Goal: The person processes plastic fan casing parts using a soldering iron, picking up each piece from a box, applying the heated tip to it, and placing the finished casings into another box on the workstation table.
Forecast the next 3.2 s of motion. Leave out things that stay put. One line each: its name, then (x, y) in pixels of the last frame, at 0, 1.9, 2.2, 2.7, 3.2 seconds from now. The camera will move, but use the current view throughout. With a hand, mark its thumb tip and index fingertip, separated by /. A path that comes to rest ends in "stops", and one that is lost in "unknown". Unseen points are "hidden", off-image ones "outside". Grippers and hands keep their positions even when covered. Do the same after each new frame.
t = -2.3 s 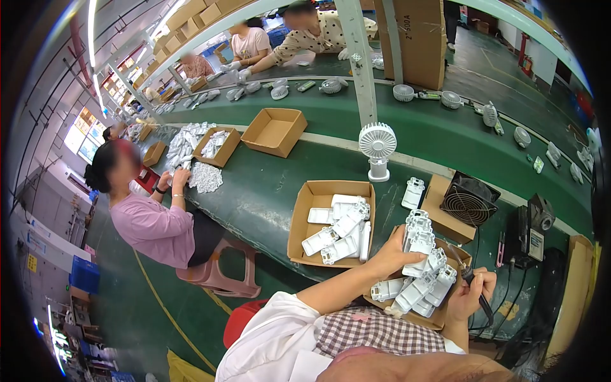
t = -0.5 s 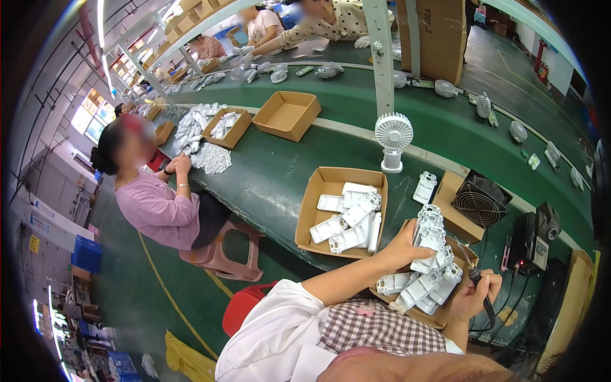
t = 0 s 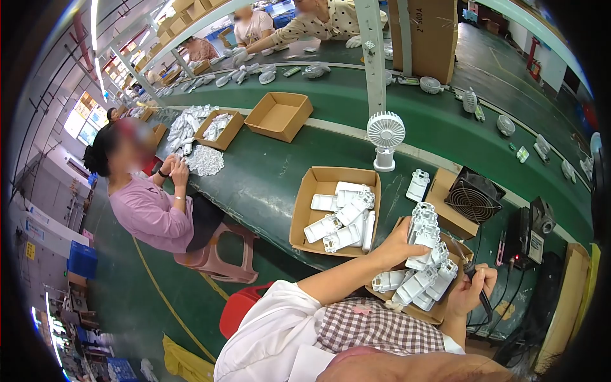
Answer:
black-handled soldering iron: (475, 277) (473, 278) (472, 278) (465, 274) (459, 271)
right hand: (483, 271)/(479, 277) (478, 268)/(476, 275) (478, 268)/(476, 275) (470, 267)/(470, 273) (459, 266)/(460, 269)

